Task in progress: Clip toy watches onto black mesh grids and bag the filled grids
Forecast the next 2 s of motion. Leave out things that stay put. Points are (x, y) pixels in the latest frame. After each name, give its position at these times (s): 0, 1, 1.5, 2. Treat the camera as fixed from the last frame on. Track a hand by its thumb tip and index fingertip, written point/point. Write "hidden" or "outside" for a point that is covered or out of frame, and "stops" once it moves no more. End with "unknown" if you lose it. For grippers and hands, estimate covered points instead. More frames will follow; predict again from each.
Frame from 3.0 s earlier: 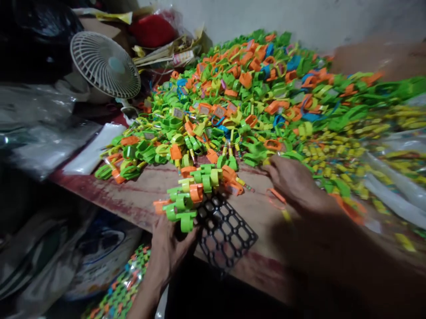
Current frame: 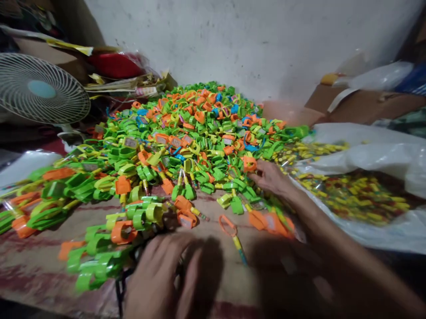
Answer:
yellow toy watch: hidden (191, 219) (159, 274) outside
green toy watch: hidden (239, 205) (232, 204) (185, 237)
left hand: (201, 246)/(205, 232) (213, 212)/(204, 215) unknown
right hand: (250, 176)/(251, 180) (238, 188)/(228, 191) (237, 196)/(224, 200) (177, 251)/(178, 249)

